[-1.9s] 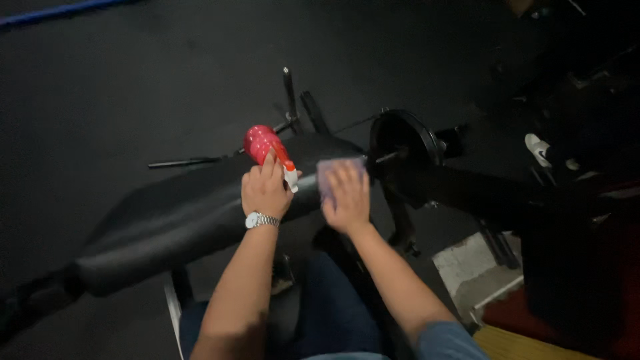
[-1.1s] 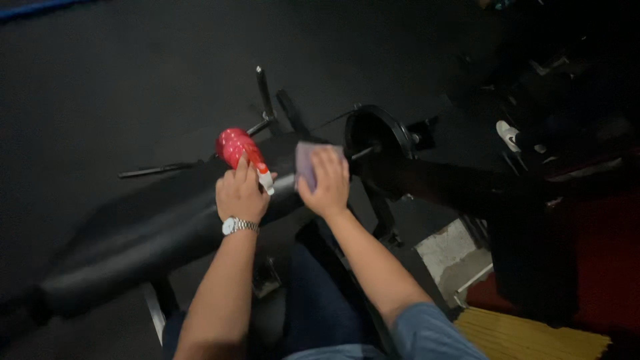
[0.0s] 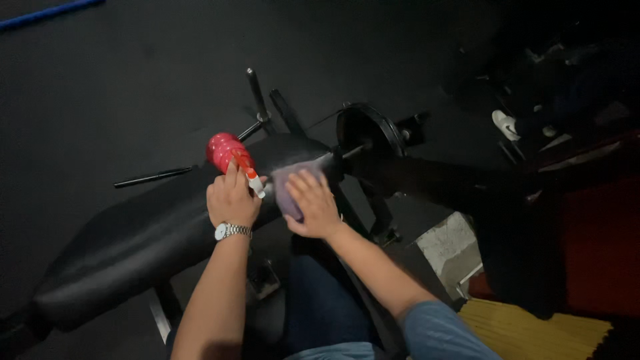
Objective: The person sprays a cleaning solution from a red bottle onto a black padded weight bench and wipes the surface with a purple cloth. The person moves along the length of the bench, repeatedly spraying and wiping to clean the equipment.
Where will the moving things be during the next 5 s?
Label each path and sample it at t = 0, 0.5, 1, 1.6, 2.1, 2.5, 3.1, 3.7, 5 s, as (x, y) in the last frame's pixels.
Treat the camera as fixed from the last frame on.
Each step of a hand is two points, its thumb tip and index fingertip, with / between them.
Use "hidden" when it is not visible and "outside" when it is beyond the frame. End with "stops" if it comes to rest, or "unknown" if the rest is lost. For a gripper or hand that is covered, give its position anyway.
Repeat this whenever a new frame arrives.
purple cloth: (297, 188) (302, 172) (299, 166) (309, 161) (305, 178) (288, 192) (294, 164) (302, 161) (293, 180)
right hand: (285, 218)/(285, 183) (292, 197)/(294, 165) (275, 188)/(277, 160) (287, 180)/(292, 152) (293, 208)/(288, 182) (268, 216)/(269, 186) (268, 181)/(276, 156) (280, 178)/(287, 154) (270, 214)/(271, 172)

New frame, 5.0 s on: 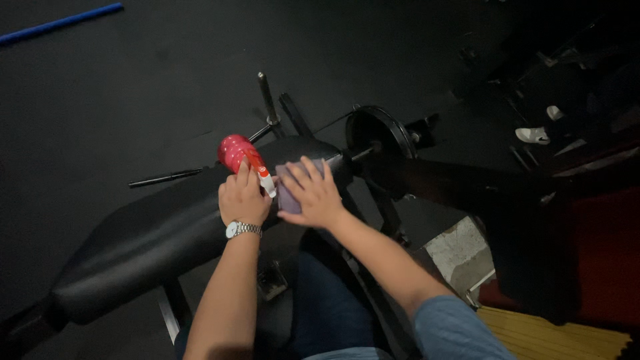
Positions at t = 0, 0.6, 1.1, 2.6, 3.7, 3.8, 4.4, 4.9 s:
purple cloth: (301, 183) (308, 180) (295, 173) (314, 156) stops
right hand: (278, 216)/(280, 175) (288, 196)/(291, 168) (274, 158)/(281, 148) (307, 146)/(313, 138) (296, 171)/(305, 143) stops

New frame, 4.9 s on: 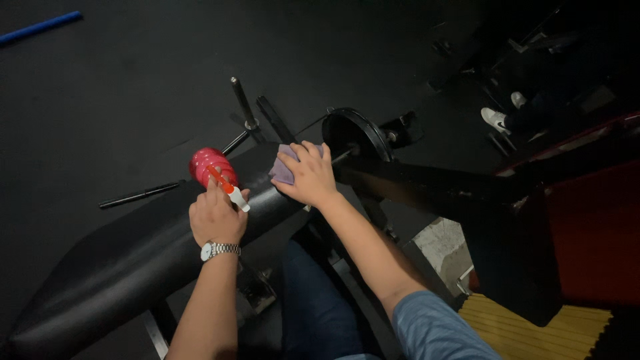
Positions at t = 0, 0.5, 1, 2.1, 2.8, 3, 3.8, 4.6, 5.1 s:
purple cloth: (294, 165) (294, 165) (292, 214) (289, 183) (285, 195) (286, 193) (290, 172) (295, 176) (297, 177)
right hand: (275, 183)/(278, 155) (274, 183)/(278, 155) (276, 238)/(277, 208) (268, 209)/(275, 172) (265, 229)/(267, 188) (263, 209)/(269, 175) (269, 196)/(279, 162) (275, 202)/(284, 168) (280, 196)/(284, 169)

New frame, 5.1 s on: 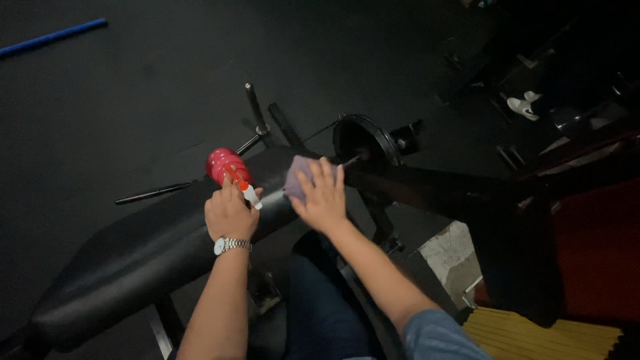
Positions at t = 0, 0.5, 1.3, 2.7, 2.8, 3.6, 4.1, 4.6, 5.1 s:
red spray bottle: (230, 173) (232, 173) (55, 257) (30, 271) (31, 269) (32, 267) (1, 268) outside (26, 271)
purple cloth: (309, 179) (283, 201) (233, 228) (313, 180) (311, 179) (241, 213) (82, 300) (44, 315) (76, 308)
left hand: (255, 193)/(234, 183) (256, 191)/(237, 182) (97, 254)/(48, 258) (45, 280)/outside (48, 276)/outside (61, 277)/(33, 274) (10, 277)/outside outside (29, 294)/(15, 273)
right hand: (292, 197)/(297, 171) (260, 229)/(261, 196) (222, 269)/(205, 240) (298, 211)/(299, 174) (300, 204)/(302, 166) (219, 237)/(226, 201) (72, 343)/(40, 317) (17, 359)/(13, 340) (73, 341)/(67, 350)

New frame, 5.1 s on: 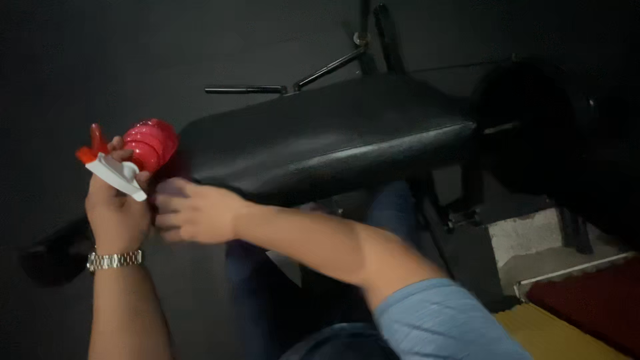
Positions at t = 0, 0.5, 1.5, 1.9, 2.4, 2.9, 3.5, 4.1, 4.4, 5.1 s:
red spray bottle: (140, 153) (268, 115) (266, 113) (272, 120) (259, 109) (262, 106) (270, 107) (279, 110) (266, 109) (165, 138)
purple cloth: (178, 198) (451, 140) (458, 125) (447, 121) (457, 127) (457, 99) (371, 111) (391, 108) (345, 135) (286, 155)
left hand: (142, 176)/(130, 153) (289, 146)/(278, 131) (272, 149)/(264, 122) (269, 143)/(264, 119) (259, 135)/(248, 132) (267, 137)/(258, 119) (277, 135)/(262, 120) (293, 136)/(267, 113) (279, 117)/(251, 102) (201, 145)/(174, 126)
right hand: (174, 227)/(169, 233) (417, 165)/(440, 127) (435, 142)/(453, 108) (436, 132)/(441, 108) (436, 134)/(444, 116) (443, 105)/(454, 83) (343, 113)/(341, 109) (354, 123)/(371, 100) (330, 163)/(325, 132) (262, 188)/(261, 144)

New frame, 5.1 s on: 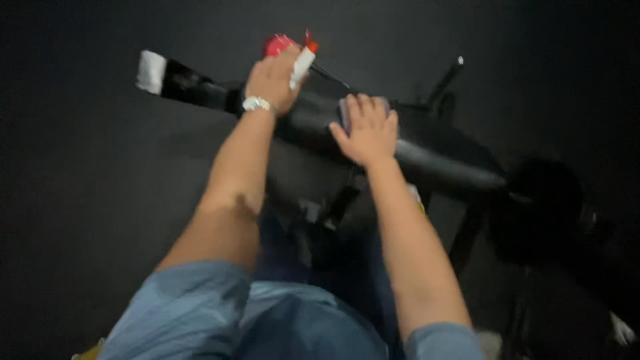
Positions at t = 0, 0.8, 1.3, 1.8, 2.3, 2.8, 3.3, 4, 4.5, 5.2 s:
red spray bottle: (287, 54) (284, 52) (278, 52) (275, 50) (297, 61) (300, 60) (301, 61) (313, 65) (302, 63) (292, 64)
purple cloth: (363, 114) (463, 155) (350, 105) (487, 161) (452, 161) (420, 162) (378, 133) (383, 122) (485, 159) (456, 149)
left hand: (305, 75)/(298, 50) (304, 75)/(295, 48) (296, 74)/(287, 45) (293, 72)/(278, 48) (314, 89)/(322, 75) (306, 84)/(316, 75) (306, 89)/(316, 75) (303, 92)/(309, 79) (301, 80)/(287, 60) (287, 82)/(277, 70)
right hand: (332, 126)/(350, 97) (440, 160)/(459, 140) (319, 106)/(342, 98) (476, 147)/(493, 142) (436, 161)/(465, 150) (398, 166)/(409, 148) (352, 140)/(366, 117) (355, 125)/(369, 103) (442, 142)/(472, 138) (451, 151)/(467, 130)

